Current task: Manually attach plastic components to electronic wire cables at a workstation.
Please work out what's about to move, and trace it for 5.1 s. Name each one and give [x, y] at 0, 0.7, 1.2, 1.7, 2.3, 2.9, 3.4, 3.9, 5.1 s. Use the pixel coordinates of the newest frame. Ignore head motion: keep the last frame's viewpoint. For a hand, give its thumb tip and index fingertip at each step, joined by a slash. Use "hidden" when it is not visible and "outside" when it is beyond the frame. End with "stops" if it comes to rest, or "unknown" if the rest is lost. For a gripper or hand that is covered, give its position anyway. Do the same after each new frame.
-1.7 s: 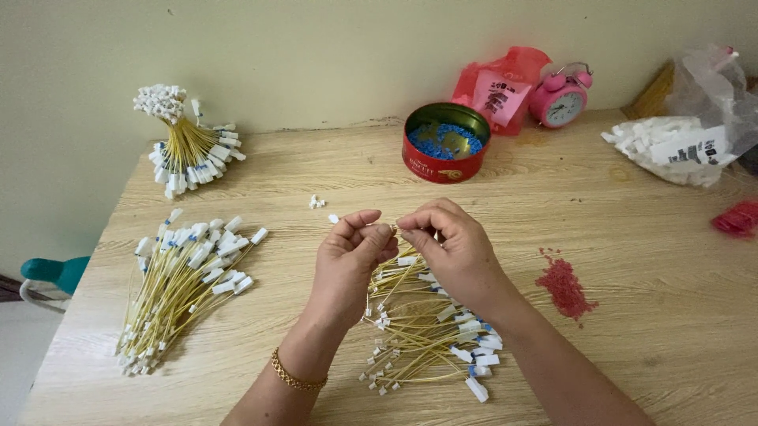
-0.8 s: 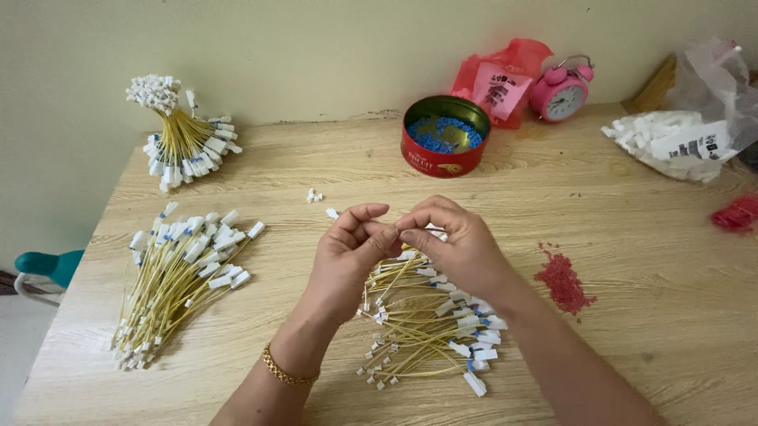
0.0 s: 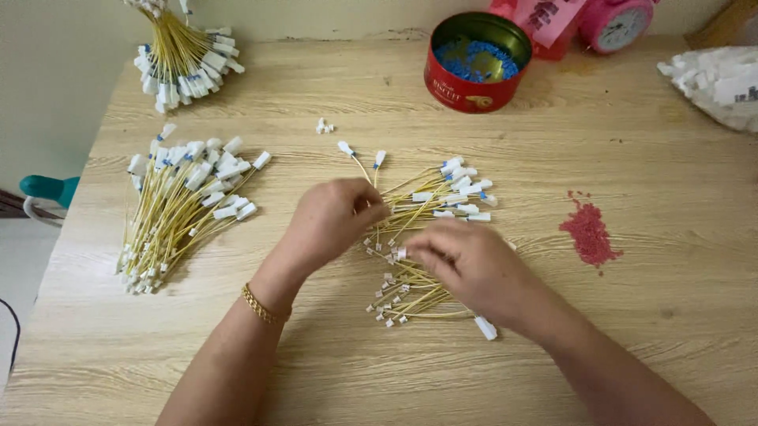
yellow wire with white connectors: hidden [418, 218] [413, 192] [405, 186] [420, 195] [414, 178] [418, 180] [423, 183] [418, 200]
tiny red plastic piece: hidden hidden hidden hidden [458, 192] [419, 176] [421, 178] [418, 182] hidden
left hand: [386, 206]/[376, 200] [401, 237]/[386, 233] [379, 187]/[378, 179] [381, 173]/[379, 169] [390, 164]/[395, 162] [400, 173]/[407, 166] [402, 177]/[404, 160] [410, 183]/[412, 160] [391, 189]/[397, 167]
right hand: [419, 251]/[413, 245] [597, 196]/[595, 188] [604, 194]/[606, 189] [578, 186]/[586, 189] [470, 176]/[470, 170] [434, 173]/[423, 173] [429, 181]/[427, 173] [424, 190]/[425, 182] [418, 205]/[412, 197]

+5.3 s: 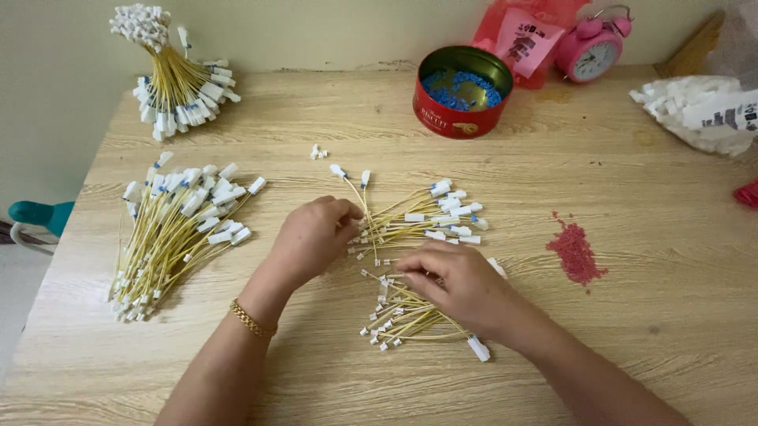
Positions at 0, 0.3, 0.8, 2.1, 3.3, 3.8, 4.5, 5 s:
yellow wire with white connectors: hidden hidden hidden [431, 213] [427, 200] [420, 198] [425, 202] [427, 205]
tiny red plastic piece: hidden hidden hidden hidden [443, 198] [420, 196] [421, 202] [422, 205]
left hand: [355, 222]/[355, 218] [359, 230]/[353, 224] [376, 236]/[358, 233] [401, 221]/[392, 216] [405, 199]/[407, 201] [401, 194]/[406, 184] [412, 203]/[414, 184] [412, 204]/[413, 180]
right hand: [409, 274]/[405, 267] [525, 233]/[520, 223] [602, 228]/[604, 218] [588, 225]/[589, 222] [453, 195]/[444, 194] [429, 202]/[421, 195] [423, 210]/[429, 199] [428, 211]/[429, 204]

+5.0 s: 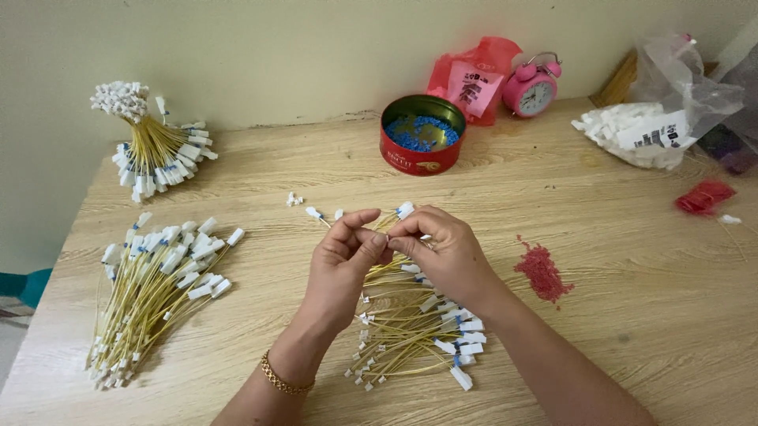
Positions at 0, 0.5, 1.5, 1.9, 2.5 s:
left hand: [379, 238]/[378, 215] [381, 238]/[381, 214] [378, 243]/[384, 222] [346, 276]/[346, 268] [347, 269]/[340, 266]
right hand: [392, 243]/[393, 236] [395, 245]/[395, 238] [397, 251]/[390, 246] [409, 307]/[402, 302] [529, 235]/[531, 229]

